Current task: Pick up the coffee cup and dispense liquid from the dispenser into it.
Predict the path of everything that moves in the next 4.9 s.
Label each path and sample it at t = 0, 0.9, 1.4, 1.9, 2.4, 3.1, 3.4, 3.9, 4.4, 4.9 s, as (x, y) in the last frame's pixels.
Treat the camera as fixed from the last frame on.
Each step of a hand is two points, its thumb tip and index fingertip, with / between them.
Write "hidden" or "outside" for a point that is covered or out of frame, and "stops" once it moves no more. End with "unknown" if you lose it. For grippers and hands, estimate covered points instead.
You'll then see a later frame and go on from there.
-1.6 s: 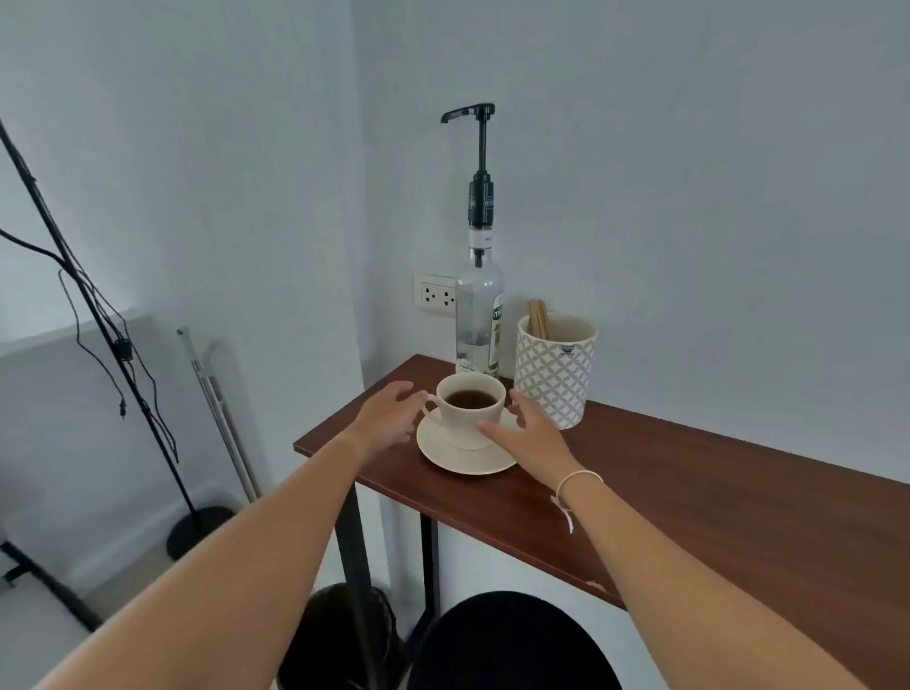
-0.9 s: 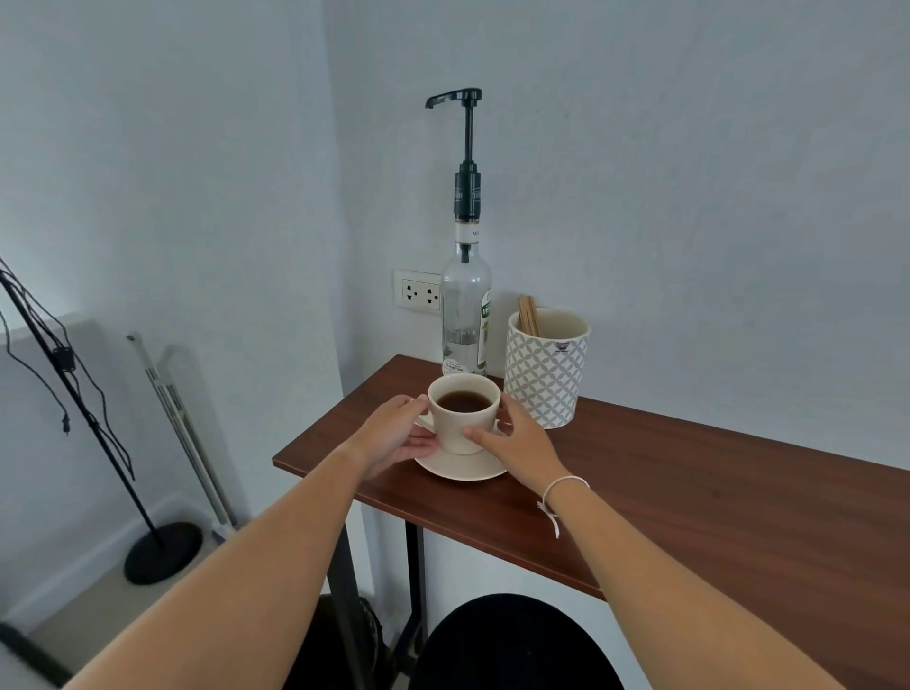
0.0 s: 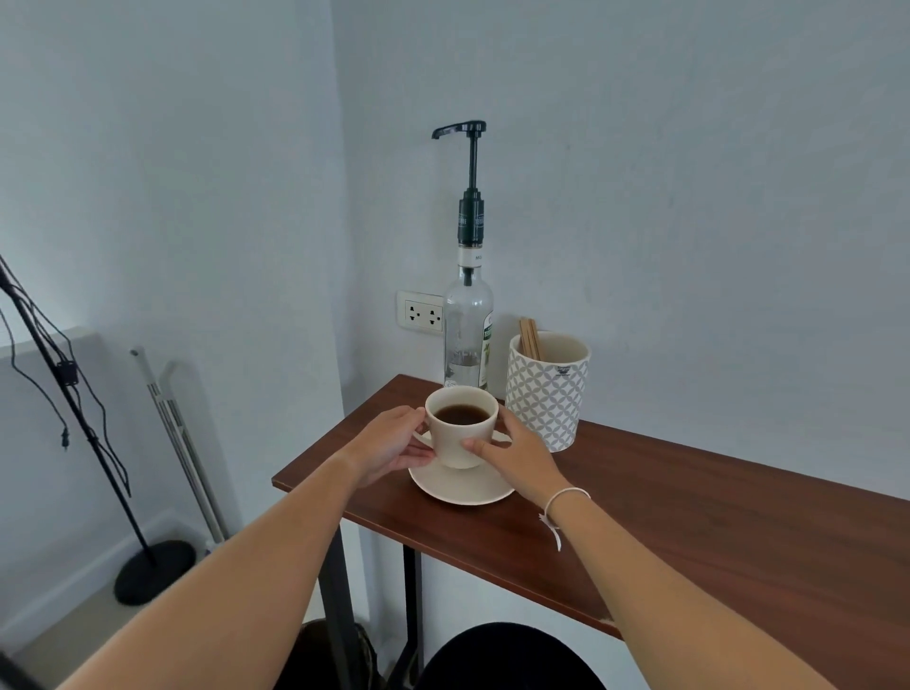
cream coffee cup: (461, 425) (423, 259) (417, 200) (418, 192) (425, 188) (422, 192) (422, 192) (424, 197) stops
black dispenser pump head: (462, 128) (462, 128) (462, 128) (463, 132) (462, 133) (461, 141) (460, 140) (460, 145) (459, 152) (459, 156)
left hand: (428, 410)/(433, 428) (389, 246)/(382, 258) (389, 184)/(386, 191) (390, 180)/(387, 186) (394, 175)/(401, 175) (392, 181)/(398, 180) (391, 180)/(400, 184) (391, 185)/(393, 194) (394, 189)/(397, 191) (396, 191)/(399, 196)
right hand: (461, 441)/(475, 402) (426, 258)/(439, 237) (440, 168)/(446, 187) (456, 115)/(458, 143) (455, 123)/(458, 137) (455, 129)/(460, 142) (456, 128)/(459, 143) (457, 135)/(460, 147) (457, 140)/(465, 154) (456, 147)/(463, 157)

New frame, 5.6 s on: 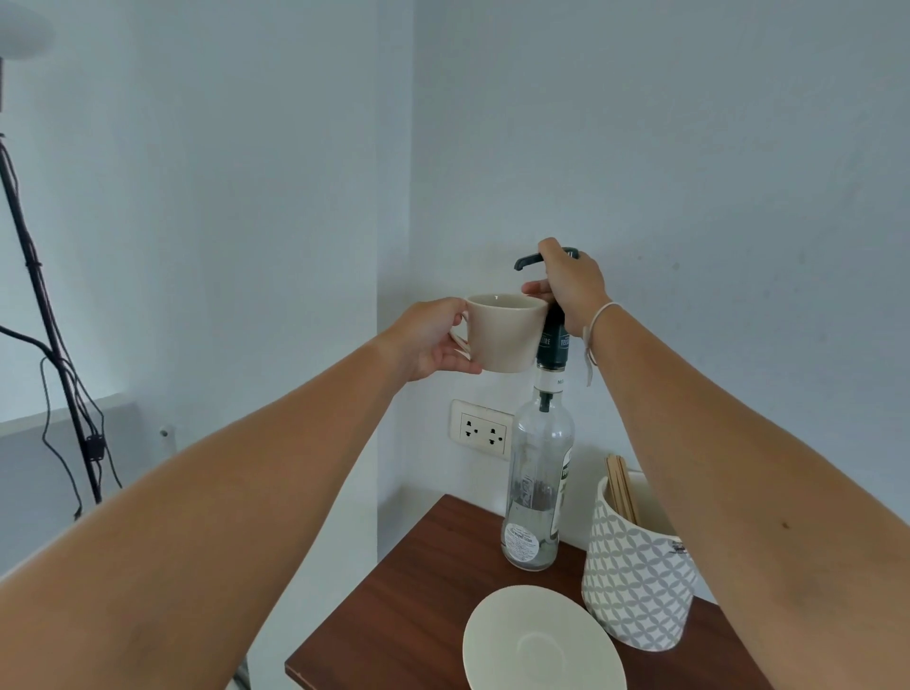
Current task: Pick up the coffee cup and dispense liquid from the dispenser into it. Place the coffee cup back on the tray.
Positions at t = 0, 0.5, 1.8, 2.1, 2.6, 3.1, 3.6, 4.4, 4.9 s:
cream coffee cup: (505, 331) (508, 322) (508, 322) (507, 323) (507, 325) (508, 322) (502, 348) (544, 509) (554, 595)
left hand: (472, 314)/(462, 324) (474, 307)/(475, 307) (473, 305)/(471, 312) (472, 307)/(469, 313) (472, 308)/(467, 316) (473, 305)/(471, 313) (465, 333)/(465, 342) (502, 487)/(493, 506) (511, 565)/(526, 587)
right hand: (542, 250)/(543, 267) (545, 249)/(541, 260) (542, 257)/(539, 268) (539, 265)/(539, 272) (537, 248)/(534, 271) (544, 220)/(539, 267) (557, 312)/(560, 309) (559, 535)/(566, 480) (568, 634)/(578, 571)

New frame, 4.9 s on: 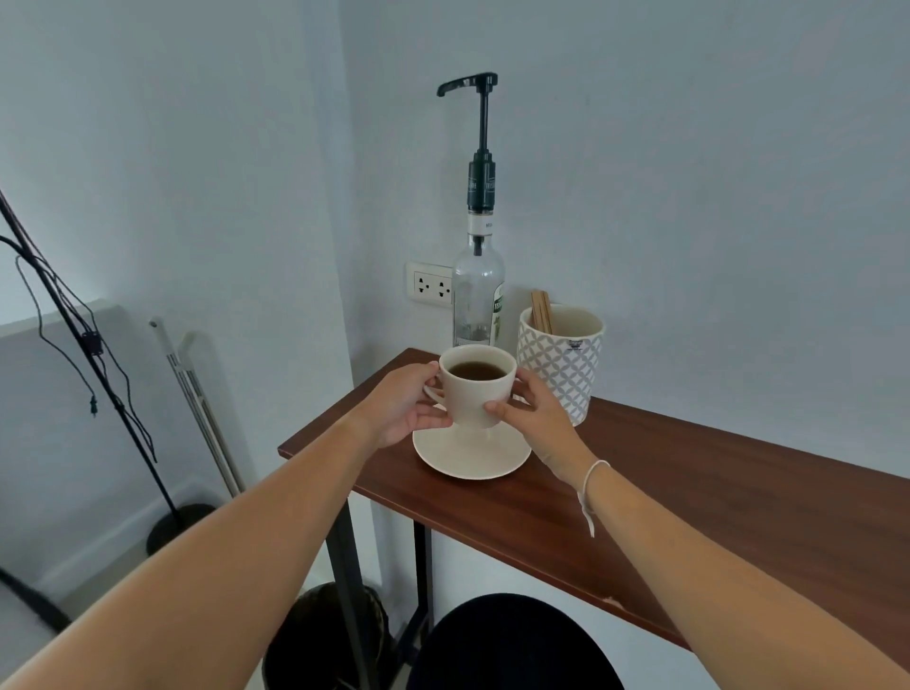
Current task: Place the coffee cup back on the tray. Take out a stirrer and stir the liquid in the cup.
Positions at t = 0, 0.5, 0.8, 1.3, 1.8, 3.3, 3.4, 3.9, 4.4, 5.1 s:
cream coffee cup: (476, 384) (474, 409) stops
wooden stirrer: hidden hidden hidden hidden hidden (561, 307) (571, 301) (521, 258) (482, 353) (462, 357)
left hand: (443, 366)/(454, 379) (438, 392)/(450, 397) (437, 397)/(451, 400) stops
right hand: (485, 407)/(499, 371) (483, 432)/(497, 392) (481, 437)/(495, 394) (484, 436)/(498, 391) (560, 307)/(547, 305) (552, 293)/(568, 314) (570, 293)/(576, 311) (535, 208)/(523, 213) (475, 309)/(476, 319) (465, 309)/(464, 320)

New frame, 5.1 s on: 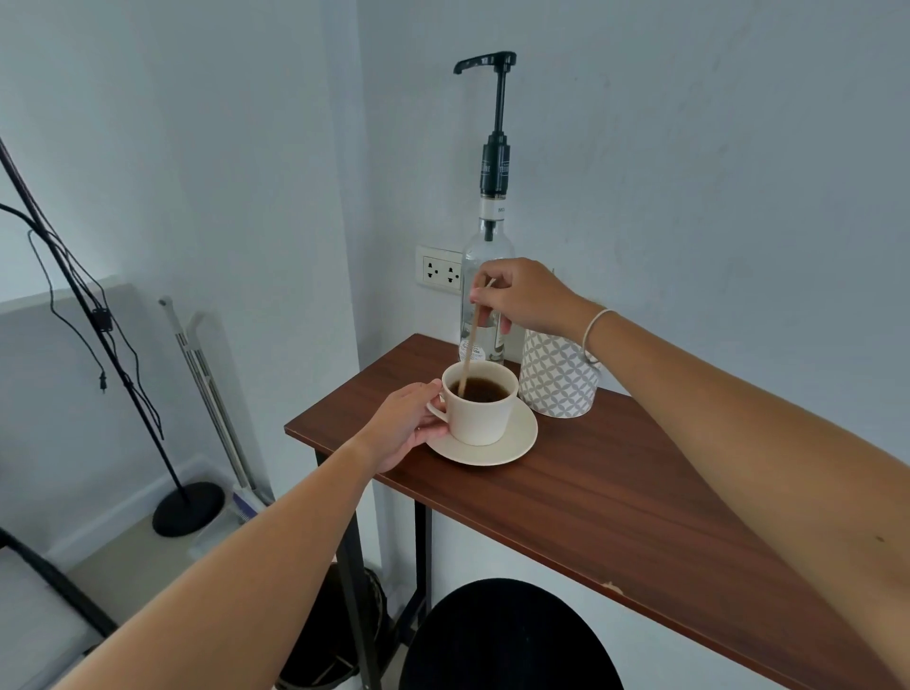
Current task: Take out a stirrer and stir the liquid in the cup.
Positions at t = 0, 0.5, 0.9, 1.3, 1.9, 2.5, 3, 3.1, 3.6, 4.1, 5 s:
wooden stirrer: (471, 341) (470, 335) (473, 331) (473, 333) (483, 348) (479, 340) (488, 349) (472, 345) (470, 340) (495, 341) (544, 358)
right hand: (475, 293)/(474, 305) (474, 287)/(472, 300) (476, 280)/(474, 293) (474, 283)/(472, 297) (479, 298)/(476, 313) (473, 290)/(471, 302) (481, 300)/(479, 314) (470, 299)/(466, 311) (470, 292)/(467, 304) (517, 283)/(505, 299) (602, 318)/(584, 320)

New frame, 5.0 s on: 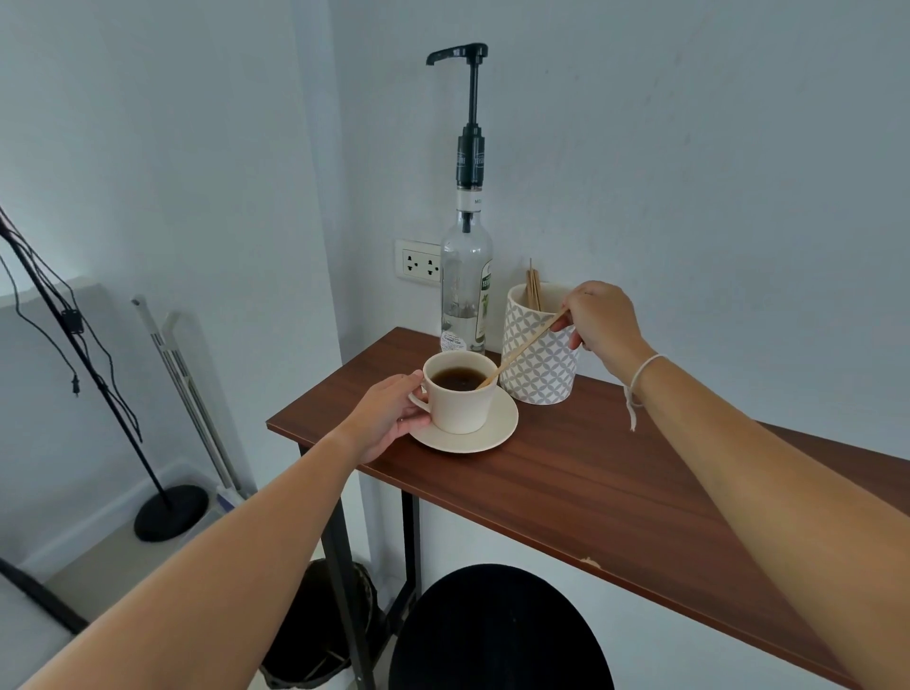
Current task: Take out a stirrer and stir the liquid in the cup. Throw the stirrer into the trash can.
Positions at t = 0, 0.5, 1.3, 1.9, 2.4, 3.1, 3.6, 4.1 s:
wooden stirrer: (523, 346) (496, 350) (314, 379) (97, 412) (178, 392) (261, 456) (273, 479) (205, 527)
left hand: (426, 376)/(437, 380) (427, 375)/(435, 385) (295, 367)/(306, 389) (177, 390)/(201, 384) (249, 353)/(271, 334) (290, 336)/(322, 340) stops
right hand: (578, 305)/(561, 307) (589, 322)/(575, 324) (502, 363)/(483, 359) (287, 365)/(272, 372) (253, 383)/(256, 392) (299, 445)/(292, 454) (302, 461)/(301, 475) (294, 439)/(299, 453)

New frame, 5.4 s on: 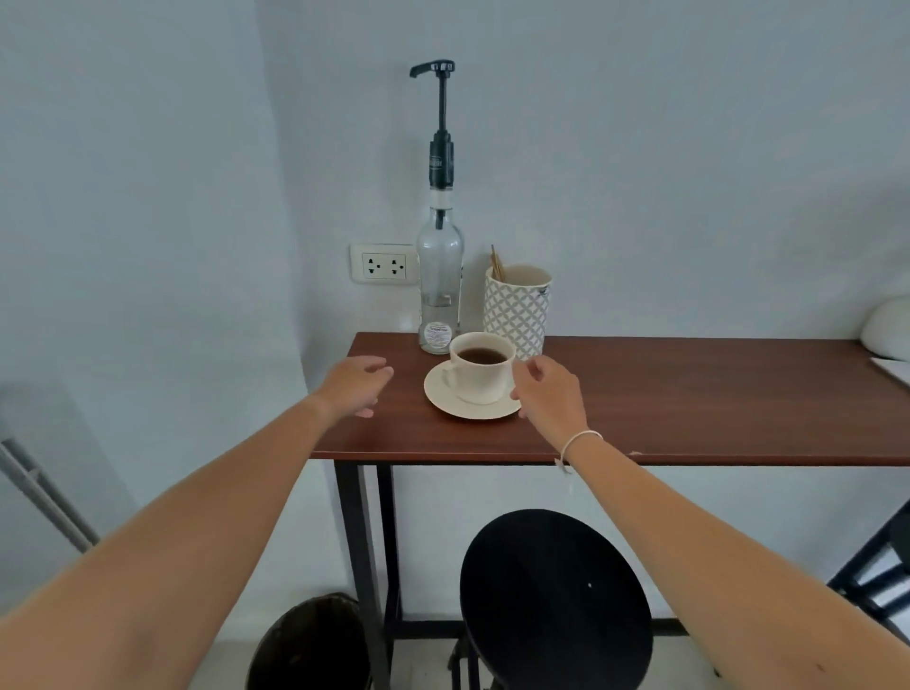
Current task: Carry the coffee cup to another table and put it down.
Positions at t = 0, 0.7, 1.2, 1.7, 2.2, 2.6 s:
cream coffee cup: (482, 367) (482, 367) (477, 369) (477, 369) (478, 373) (434, 401)
cream saucer: (475, 388) (475, 388) (473, 395) (472, 397) (474, 400) (431, 431)
left hand: (390, 366)/(385, 357) (426, 388)/(411, 390) (464, 406)/(437, 398) (459, 408)/(433, 397) (463, 416)/(439, 404) (418, 458)/(393, 437)
right hand: (519, 360)/(515, 381) (517, 368)/(517, 377) (505, 377)/(504, 378) (502, 379)/(512, 376) (509, 384)/(504, 380) (464, 411)/(459, 405)

